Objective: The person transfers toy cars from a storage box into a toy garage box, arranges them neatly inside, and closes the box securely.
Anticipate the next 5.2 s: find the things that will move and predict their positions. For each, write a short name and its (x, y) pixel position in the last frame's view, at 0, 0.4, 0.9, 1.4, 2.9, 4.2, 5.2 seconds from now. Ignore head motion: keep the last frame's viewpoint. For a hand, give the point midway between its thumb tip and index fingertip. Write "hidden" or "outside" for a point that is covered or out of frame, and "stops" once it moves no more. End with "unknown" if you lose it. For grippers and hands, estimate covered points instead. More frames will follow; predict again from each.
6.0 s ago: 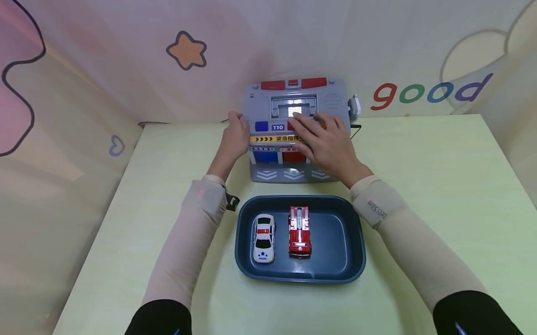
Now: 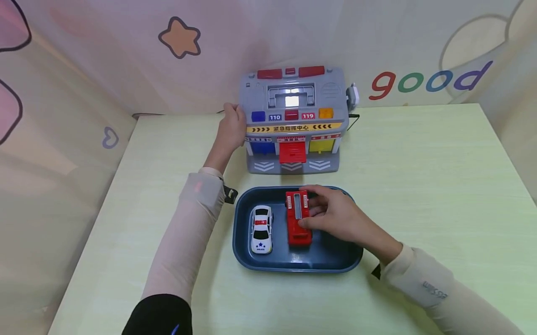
red toy fire truck: (298, 218) (307, 199) (314, 190) (319, 183) (306, 180) (305, 178) (304, 174)
right hand: (302, 203) (312, 185) (318, 177) (320, 168) (305, 165) (305, 161) (305, 157)

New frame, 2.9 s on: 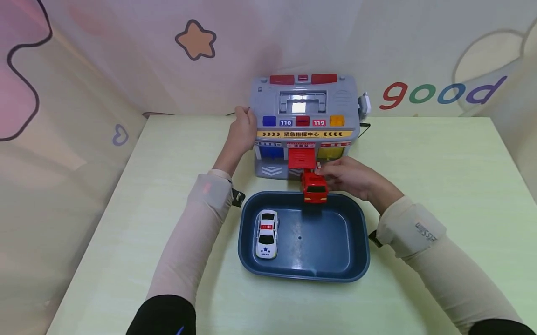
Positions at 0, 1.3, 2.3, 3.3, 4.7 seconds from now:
red toy fire truck: (314, 185) (313, 184) (312, 180) (308, 180) (306, 176)

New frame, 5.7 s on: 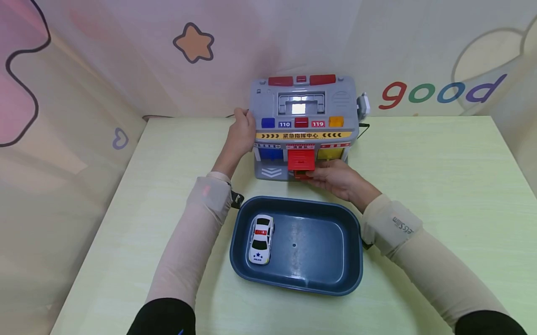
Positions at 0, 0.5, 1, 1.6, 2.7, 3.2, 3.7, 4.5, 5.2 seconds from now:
right hand: (308, 166) (307, 165) (307, 162) (308, 162) (310, 158) (311, 161) (303, 146) (293, 147) (296, 140)

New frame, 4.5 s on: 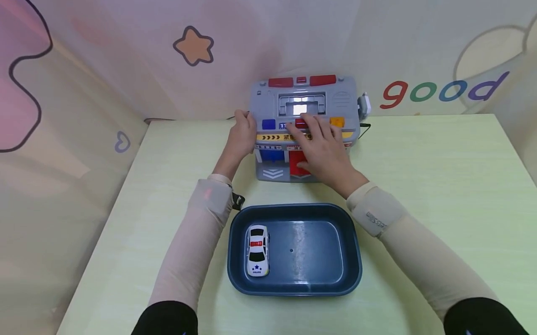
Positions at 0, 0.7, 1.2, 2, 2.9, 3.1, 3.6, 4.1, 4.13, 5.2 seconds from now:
right hand: (294, 148) (297, 141) (295, 138) (291, 139) (274, 135) (274, 135) (275, 135) (271, 152) (269, 157) (254, 237)

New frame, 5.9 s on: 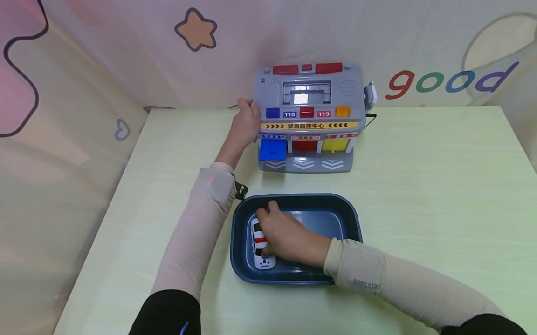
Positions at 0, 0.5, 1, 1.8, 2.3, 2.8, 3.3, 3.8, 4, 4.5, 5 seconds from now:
white toy police car: (261, 243) (262, 243) (275, 214) (299, 183) (296, 179) (290, 174) (285, 173) (281, 173) (280, 173) stops
right hand: (261, 230) (259, 230) (273, 199) (299, 174) (297, 174) (292, 172) (288, 171) (284, 170) (283, 169) (281, 163) (280, 162)

